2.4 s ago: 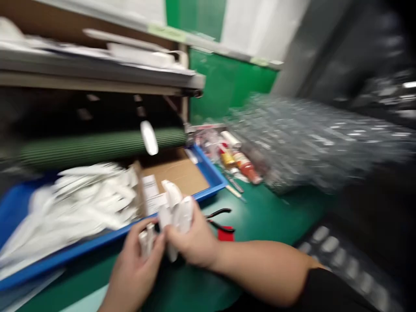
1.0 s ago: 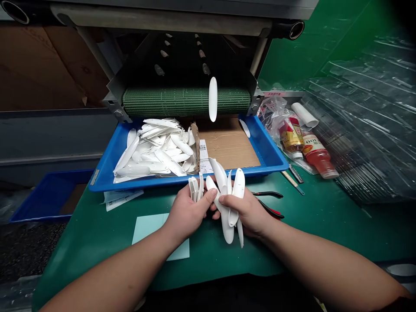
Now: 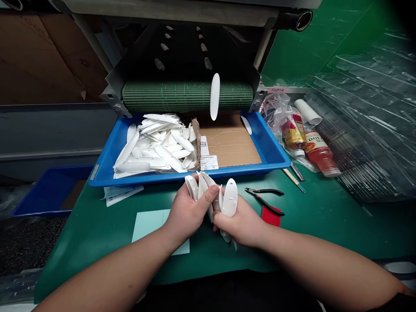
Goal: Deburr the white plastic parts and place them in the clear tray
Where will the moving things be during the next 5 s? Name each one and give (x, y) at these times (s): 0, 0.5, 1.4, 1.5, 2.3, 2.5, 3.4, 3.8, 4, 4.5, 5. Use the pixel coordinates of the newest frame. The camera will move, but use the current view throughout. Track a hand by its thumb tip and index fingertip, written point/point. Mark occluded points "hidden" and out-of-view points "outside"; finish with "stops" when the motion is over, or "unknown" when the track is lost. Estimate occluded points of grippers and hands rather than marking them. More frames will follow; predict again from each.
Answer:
bunch of white plastic parts: (214, 196) (208, 193) (230, 193) (229, 193) (229, 192) (232, 194) (216, 196) (218, 196) (218, 196) (223, 199) (233, 213)
left hand: (218, 183)/(211, 186) (201, 176)/(195, 175) (220, 195)/(220, 175) (222, 196)/(220, 175) (228, 201)/(222, 176) (226, 206)/(227, 180) (231, 204)/(222, 181) (236, 204)/(228, 188) (235, 204)/(229, 190) (232, 208)/(228, 190) (229, 214)/(238, 205)
right hand: (216, 219)/(212, 211) (222, 210)/(213, 195) (223, 186)/(227, 184) (224, 186)/(227, 186) (236, 172)/(238, 171) (236, 173)/(239, 174) (236, 169)/(238, 176) (231, 175)/(227, 181) (226, 178)/(226, 172) (252, 168)/(245, 162) (235, 209)/(235, 196)

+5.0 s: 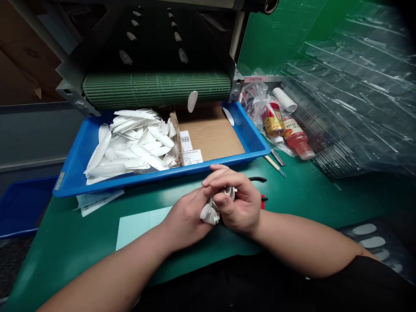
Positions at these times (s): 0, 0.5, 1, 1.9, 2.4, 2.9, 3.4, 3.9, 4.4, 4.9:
bunch of white plastic parts: (214, 206) (205, 200) (206, 199) (204, 198) (206, 200) (209, 204) (208, 202) (207, 201) (209, 199) (211, 204)
left hand: (213, 208)/(220, 198) (214, 204)/(214, 203) (214, 206)/(218, 195) (217, 207)/(213, 200) (214, 203)/(216, 205) (225, 215)/(218, 212) (217, 217)/(215, 213) (218, 213)/(220, 208) (218, 216)/(216, 204) (213, 220)/(215, 216)
right hand: (212, 202)/(212, 190) (205, 198)/(196, 193) (201, 205)/(200, 173) (213, 183)/(197, 180) (203, 196)/(195, 186) (204, 231)/(183, 189) (206, 221)/(186, 192) (206, 198)/(189, 192) (211, 195)/(194, 191) (200, 223)/(187, 192)

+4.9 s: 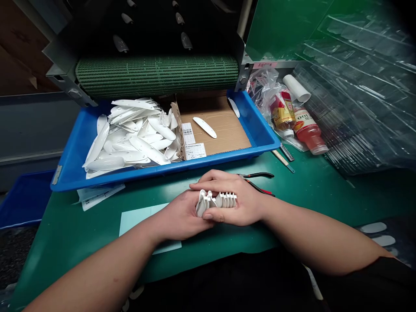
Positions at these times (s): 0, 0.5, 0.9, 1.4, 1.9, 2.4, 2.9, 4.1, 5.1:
bunch of white plastic parts: (214, 201) (213, 194) (213, 193) (214, 202) (215, 201) (216, 192) (217, 189) (217, 193) (215, 202)
left hand: (217, 218)/(219, 213) (226, 214)/(218, 201) (224, 208)/(214, 202) (215, 210)/(211, 217) (214, 208)/(217, 208) (211, 200)/(206, 199) (214, 189)/(207, 190) (218, 206)/(225, 202) (222, 205)/(232, 199)
right hand: (204, 222)/(190, 188) (210, 200)/(192, 178) (212, 193)/(196, 180) (204, 225)/(188, 187) (202, 221)/(185, 191) (202, 204)/(189, 181) (208, 191)/(199, 176) (197, 211)/(187, 189) (202, 226)/(183, 199)

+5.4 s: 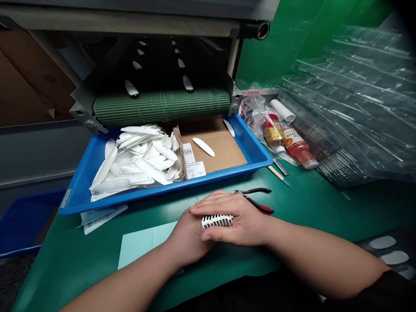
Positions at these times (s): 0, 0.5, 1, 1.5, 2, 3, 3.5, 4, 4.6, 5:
bunch of white plastic parts: (216, 221) (215, 225) (199, 207) (184, 203) (187, 203) hidden hidden (218, 203) hidden hidden
single white oval plastic part: (203, 146) (203, 146) (199, 148) (216, 143) (205, 195) hidden hidden hidden hidden hidden
light blue square sheet: (149, 249) (149, 249) (149, 249) (149, 249) (149, 249) hidden hidden outside outside (163, 309)
left hand: (230, 228)/(238, 206) (235, 239)/(240, 211) (223, 218)/(219, 200) (202, 199)/(201, 183) (208, 204)/(205, 188) unknown
right hand: (202, 246)/(189, 216) (198, 253)/(183, 223) (205, 148)/(208, 147) (214, 158)/(217, 161) (205, 205)/(209, 207) (278, 255)/(260, 209) unknown

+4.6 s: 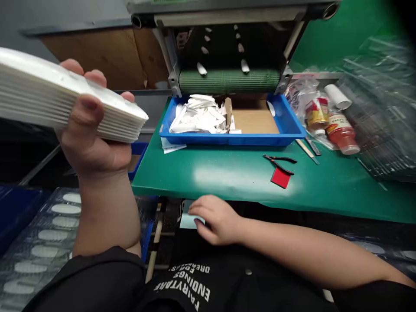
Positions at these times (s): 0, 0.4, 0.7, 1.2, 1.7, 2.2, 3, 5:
bunch of white plastic parts: (68, 97) (100, 190) (114, 188) (191, 170) (217, 168) (241, 234) (245, 245) hidden
light blue square sheet: (192, 217) (194, 212) (238, 205) (314, 170) (285, 146) (292, 146) stops
red square pad: (281, 177) (281, 177) (281, 177) (281, 177) (281, 177) (281, 176) (277, 174) (255, 200)
left hand: (115, 106)/(83, 76) (129, 184)/(117, 171) (137, 182)/(130, 172) (206, 173)/(201, 164) (237, 171)/(225, 162) (259, 235)/(252, 225) (264, 254)/(259, 241) unknown
right hand: (194, 224)/(184, 215) (201, 222)/(191, 212) (244, 193)/(243, 185) (320, 159)/(319, 160) (294, 134)/(299, 132) (277, 175)/(282, 170) (277, 180)/(275, 171) (243, 212)/(255, 213)

